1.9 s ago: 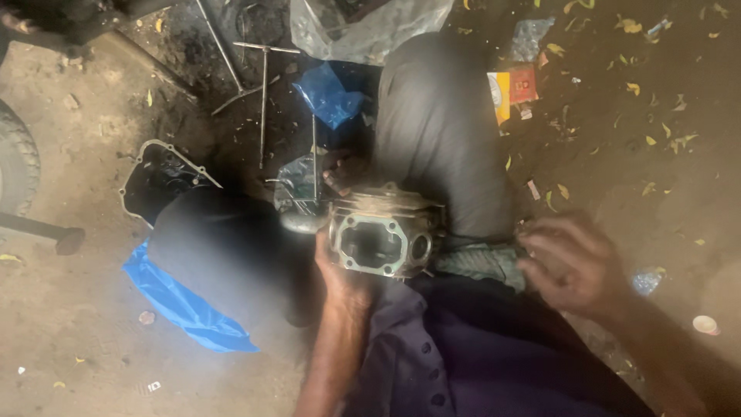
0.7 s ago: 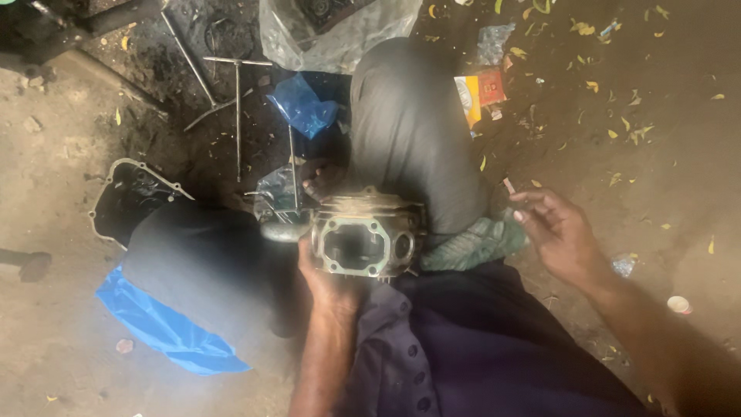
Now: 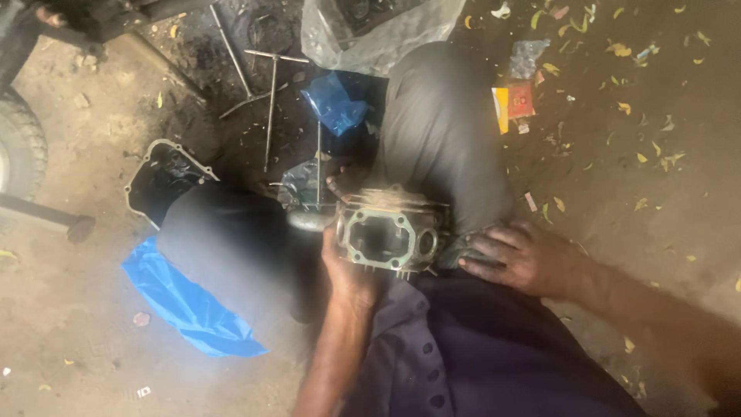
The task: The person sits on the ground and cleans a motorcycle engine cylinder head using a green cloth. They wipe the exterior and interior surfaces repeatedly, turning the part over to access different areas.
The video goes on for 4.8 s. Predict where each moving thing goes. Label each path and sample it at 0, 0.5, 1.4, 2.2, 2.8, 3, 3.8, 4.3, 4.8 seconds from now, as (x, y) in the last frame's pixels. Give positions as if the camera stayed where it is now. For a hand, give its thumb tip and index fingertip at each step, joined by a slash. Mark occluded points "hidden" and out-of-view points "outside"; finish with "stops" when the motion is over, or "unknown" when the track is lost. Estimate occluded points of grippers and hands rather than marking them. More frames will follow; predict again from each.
metal engine cylinder head: (389, 232) (386, 229) (395, 226) (408, 233) (418, 230) (419, 228) (436, 236) (439, 236) (448, 242)
green cloth: (469, 251) (526, 292) (552, 289) (516, 311) (508, 267) (496, 264) (511, 270) (501, 265) (507, 276)
left hand: (339, 216)/(367, 196) (336, 213)/(364, 195) (341, 213)/(366, 200) (351, 217)/(375, 206) (358, 217)/(381, 207) (361, 217)/(383, 206) (384, 229)/(399, 219) (387, 229)/(404, 222) (398, 233)/(413, 227)
right hand: (496, 268)/(463, 263) (535, 288)/(509, 269) (575, 272)/(542, 257) (531, 335)/(512, 321) (516, 295)/(515, 271) (502, 292)/(505, 271) (515, 296)/(517, 273) (519, 287)/(505, 273) (524, 304)/(517, 290)

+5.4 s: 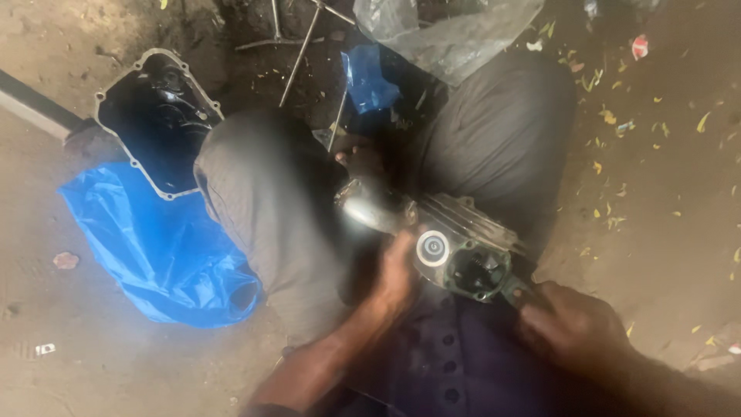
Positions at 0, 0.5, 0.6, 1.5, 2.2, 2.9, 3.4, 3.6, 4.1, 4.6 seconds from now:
metal engine cylinder head: (463, 249) (461, 250) (460, 248) (460, 245) (456, 242) (441, 246) (435, 248) (438, 251) (448, 249) (459, 249)
left hand: (410, 231)/(428, 230) (407, 235)/(425, 231) (405, 234)/(424, 230) (406, 228)/(426, 226) (403, 219)/(428, 216) (393, 216)/(422, 217) (391, 220)/(420, 220) (390, 221)/(417, 221) (396, 223)/(416, 219) (402, 228)/(426, 222)
right hand: (528, 322)/(528, 309) (520, 317)/(518, 305) (520, 313)/(523, 307) (521, 317)/(529, 315) (526, 322)/(527, 306) (530, 312)/(529, 285) (533, 312)/(527, 287) (540, 325)/(532, 298) (535, 330)/(541, 311) (533, 326)/(533, 303)

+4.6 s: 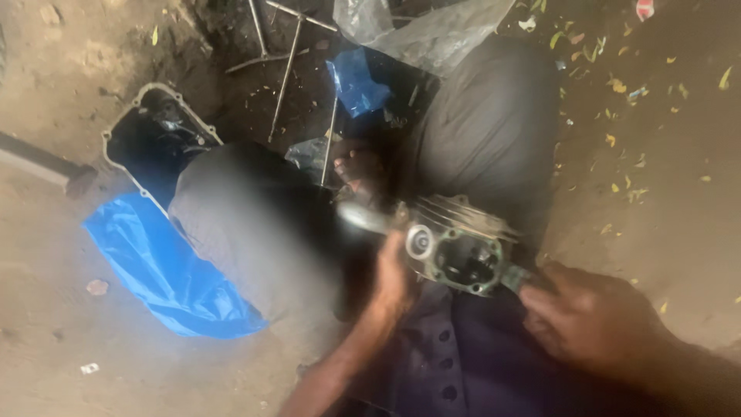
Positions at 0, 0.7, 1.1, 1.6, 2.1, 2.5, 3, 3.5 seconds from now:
right hand: (535, 320)/(533, 296) (530, 310)/(520, 295) (531, 308)/(521, 294) (531, 312)/(524, 298) (524, 315)/(529, 294) (524, 316)/(505, 306) (519, 316)/(517, 304) (524, 318)/(518, 303)

